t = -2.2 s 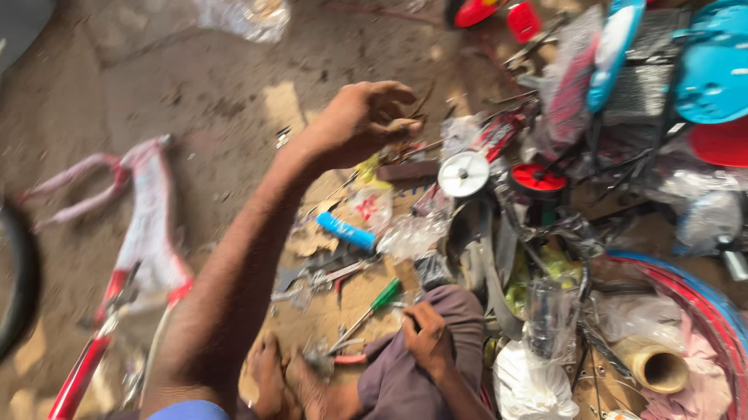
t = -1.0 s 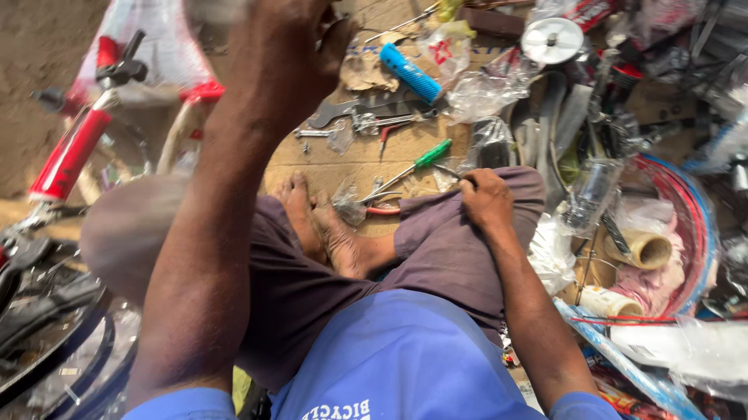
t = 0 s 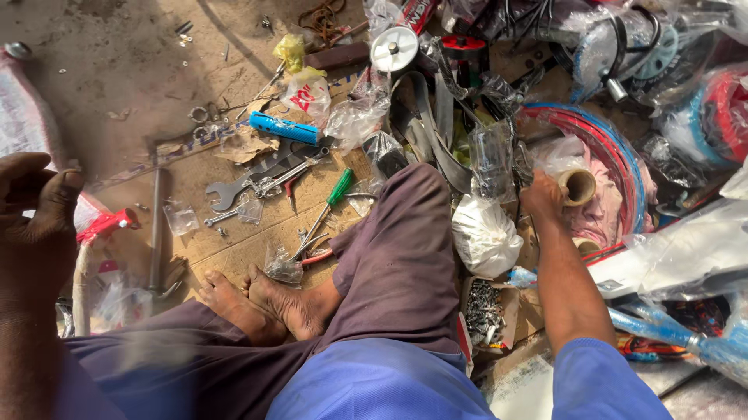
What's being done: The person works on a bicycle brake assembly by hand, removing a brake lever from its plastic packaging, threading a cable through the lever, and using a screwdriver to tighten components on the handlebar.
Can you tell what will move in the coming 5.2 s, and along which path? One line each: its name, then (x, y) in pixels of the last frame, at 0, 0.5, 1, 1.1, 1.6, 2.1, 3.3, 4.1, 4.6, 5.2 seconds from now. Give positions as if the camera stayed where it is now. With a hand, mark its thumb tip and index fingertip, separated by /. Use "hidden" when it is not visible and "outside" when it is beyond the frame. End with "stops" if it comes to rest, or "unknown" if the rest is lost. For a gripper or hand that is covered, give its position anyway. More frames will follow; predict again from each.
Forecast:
black handlebar wrapped in plastic film: (505, 123) (545, 81) (286, 155) (227, 189) (256, 222) (258, 240) (224, 181) (261, 226) (234, 231) (169, 251)
left hand: (65, 182)/(44, 173) (77, 174)/(46, 159) (343, 229)/(360, 194) (328, 224)/(332, 200) (314, 225)/(310, 219) (173, 237)/(176, 236) (286, 188)/(237, 127) (247, 145)/(239, 149) (243, 154)/(233, 146) (274, 183)/(259, 183)
right hand: (526, 187)/(533, 173) (544, 153)/(552, 164) (382, 240)/(381, 210) (365, 256)/(357, 224) (387, 233)/(382, 202) (337, 224)/(307, 230) (254, 142)/(256, 128) (265, 192)/(262, 164) (239, 197)/(253, 197) (336, 194)/(334, 178)

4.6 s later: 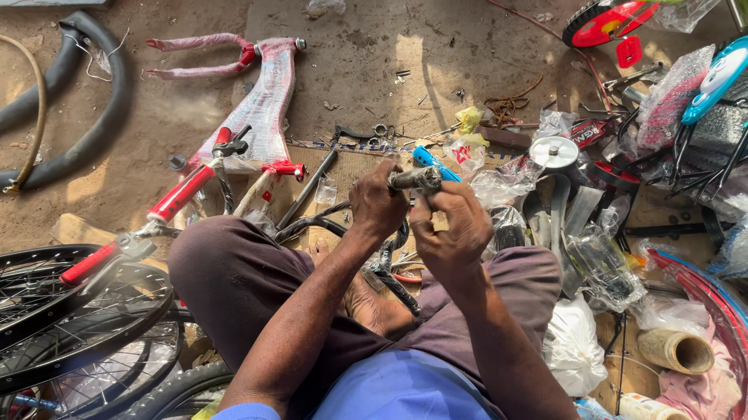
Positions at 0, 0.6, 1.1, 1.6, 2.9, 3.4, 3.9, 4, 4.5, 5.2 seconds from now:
black handlebar wrapped in plastic film: (380, 222) (328, 213) (338, 221) (333, 216) (351, 209) (370, 209) (388, 124) (375, 92) (334, 39) (309, 51)
left hand: (404, 176)/(400, 168) (409, 208)/(398, 203) (409, 218)/(408, 215) (419, 220)/(416, 222) (419, 224)/(421, 217) (418, 227)/(426, 209) (388, 170)/(402, 178) (370, 140)/(389, 152) (338, 77)/(347, 61) (332, 74)/(331, 64)
right hand: (417, 196)/(428, 200) (475, 229)/(485, 216) (478, 240)/(465, 228) (476, 236)/(476, 232) (497, 262)/(497, 255) (430, 274)/(427, 276) (405, 263)/(419, 233) (402, 258)/(414, 226) (396, 194)/(401, 175) (371, 279)/(357, 259)

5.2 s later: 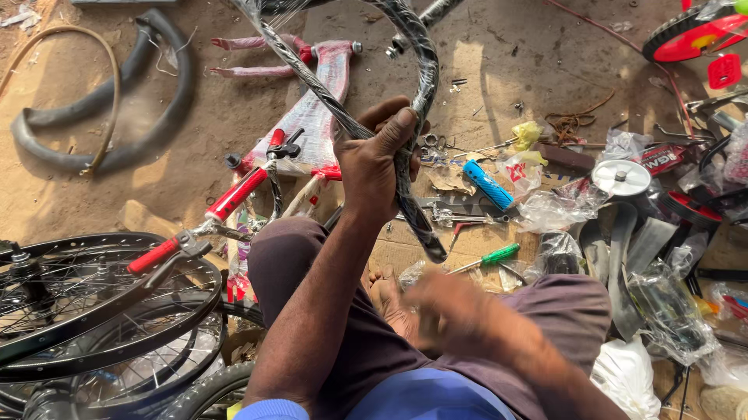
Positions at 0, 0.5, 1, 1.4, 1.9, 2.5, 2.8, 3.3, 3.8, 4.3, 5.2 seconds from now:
black handlebar wrapped in plastic film: (386, 87) (356, 104) (399, 120) (404, 121) (434, 145) (383, 144) (380, 137) (351, 127) (336, 128) (290, 121) (369, 135)
left hand: (407, 114)/(405, 100) (349, 112)/(363, 90) (379, 136)/(399, 120) (374, 145)/(400, 122) (405, 165)/(438, 150) (432, 147)/(434, 139) (434, 153)/(433, 152) (419, 140)/(415, 145) (392, 129)/(392, 135) (381, 125)/(385, 134) (432, 147)/(426, 159)
right hand: (420, 323)/(409, 303) (415, 255)/(415, 222) (463, 152)/(461, 144) (408, 261)/(406, 235) (393, 244)/(392, 239) (476, 273)/(455, 252) (472, 250)/(461, 235) (440, 346)/(439, 336) (448, 261)/(444, 243) (403, 358)/(389, 340) (464, 230)/(465, 224)

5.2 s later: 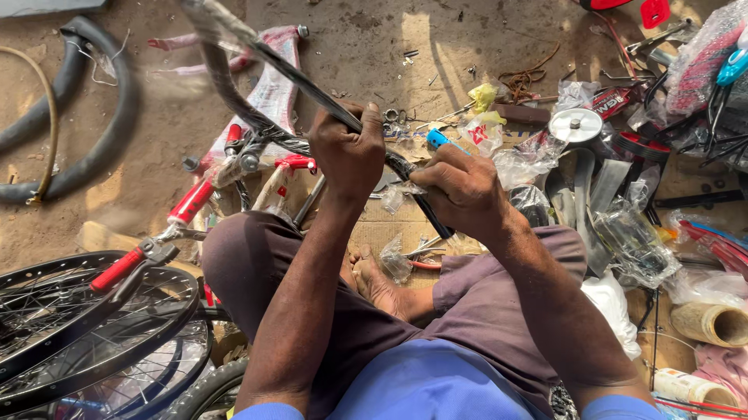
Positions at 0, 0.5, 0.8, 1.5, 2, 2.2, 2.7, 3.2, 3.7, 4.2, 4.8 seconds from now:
black handlebar wrapped in plastic film: (304, 105) (331, 150) (421, 165) (475, 165) (413, 167) (406, 173) (389, 133) (379, 114) (345, 124) (353, 123) (319, 103)
left hand: (371, 107)/(367, 121) (351, 122)/(354, 132) (421, 203)/(416, 202) (445, 200)/(448, 157) (391, 150)/(382, 156) (392, 150)/(379, 166) (411, 133)/(412, 126) (422, 136)/(417, 121) (381, 132)/(380, 123) (387, 130)/(387, 120) (372, 114)/(365, 104)
right hand: (416, 185)/(414, 178) (506, 159)/(512, 157) (524, 171)/(513, 164) (569, 142)/(547, 146) (508, 145)/(478, 152) (497, 153)/(464, 173) (463, 199)/(448, 183) (446, 242)/(414, 237) (467, 247)/(474, 198) (491, 228)/(495, 217) (417, 302)/(403, 284)

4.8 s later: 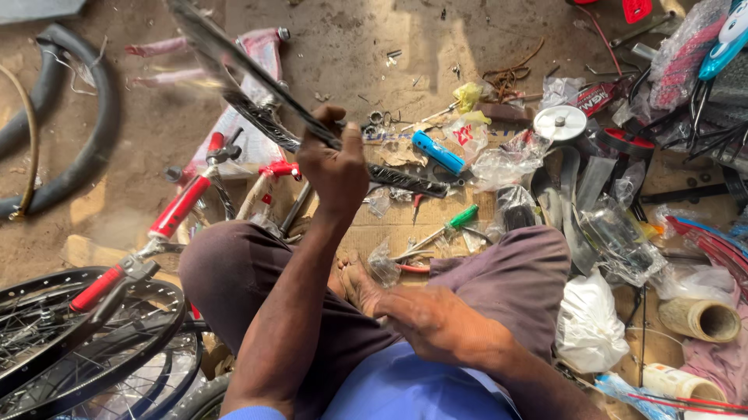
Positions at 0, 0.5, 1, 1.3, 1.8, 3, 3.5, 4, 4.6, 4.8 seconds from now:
black handlebar wrapped in plastic film: (298, 117) (301, 120) (283, 134) (292, 136) (297, 137) (322, 126) (301, 119) (285, 117) (326, 137) (339, 135)
left hand: (352, 126)/(345, 116) (352, 133)/(346, 120) (346, 126)/(337, 119) (338, 132)/(333, 126) (340, 131)/(333, 121) (360, 143)/(360, 133) (356, 135)/(352, 123) (348, 133)/(341, 124) (358, 144)/(359, 130) (365, 151)/(372, 130)
right hand: (402, 316)/(387, 298) (454, 223)/(455, 206) (400, 226)/(409, 228) (390, 246)/(394, 221) (445, 197)/(439, 192) (446, 196)/(438, 203) (367, 315)/(351, 292) (403, 213)/(406, 199) (416, 211)/(414, 177) (440, 225)/(419, 217)

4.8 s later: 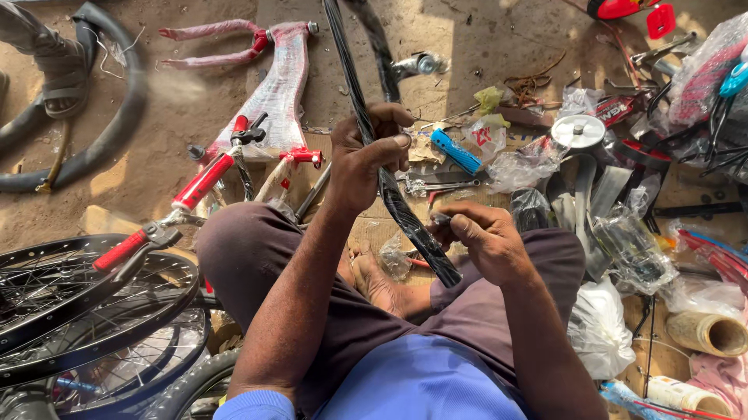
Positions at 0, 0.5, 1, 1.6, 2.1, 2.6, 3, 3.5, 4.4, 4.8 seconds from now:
black handlebar wrapped in plastic film: (374, 123) (377, 124) (408, 141) (399, 150) (418, 178) (371, 157) (395, 207) (412, 214) (422, 222) (422, 222)
small clear plastic bag with black parts: (639, 198) (639, 198) (639, 198) (639, 198) (639, 198) (639, 198) (639, 198) (668, 212) (468, 248) (428, 227)
left hand: (398, 139)/(406, 121) (412, 142)/(414, 124) (435, 175)/(440, 159) (425, 170)/(433, 154) (440, 210)/(445, 201) (397, 199)/(390, 187) (413, 237)/(399, 224) (431, 268)/(426, 249) (455, 235)/(451, 237) (418, 236)/(411, 228)
right hand: (462, 221)/(441, 212) (440, 261)/(441, 230) (495, 189)/(490, 168) (449, 266)/(447, 255) (508, 185)/(508, 177) (407, 245)/(408, 245) (460, 250)/(461, 239) (655, 248)/(675, 244) (577, 180)/(585, 174) (600, 182)/(601, 189)

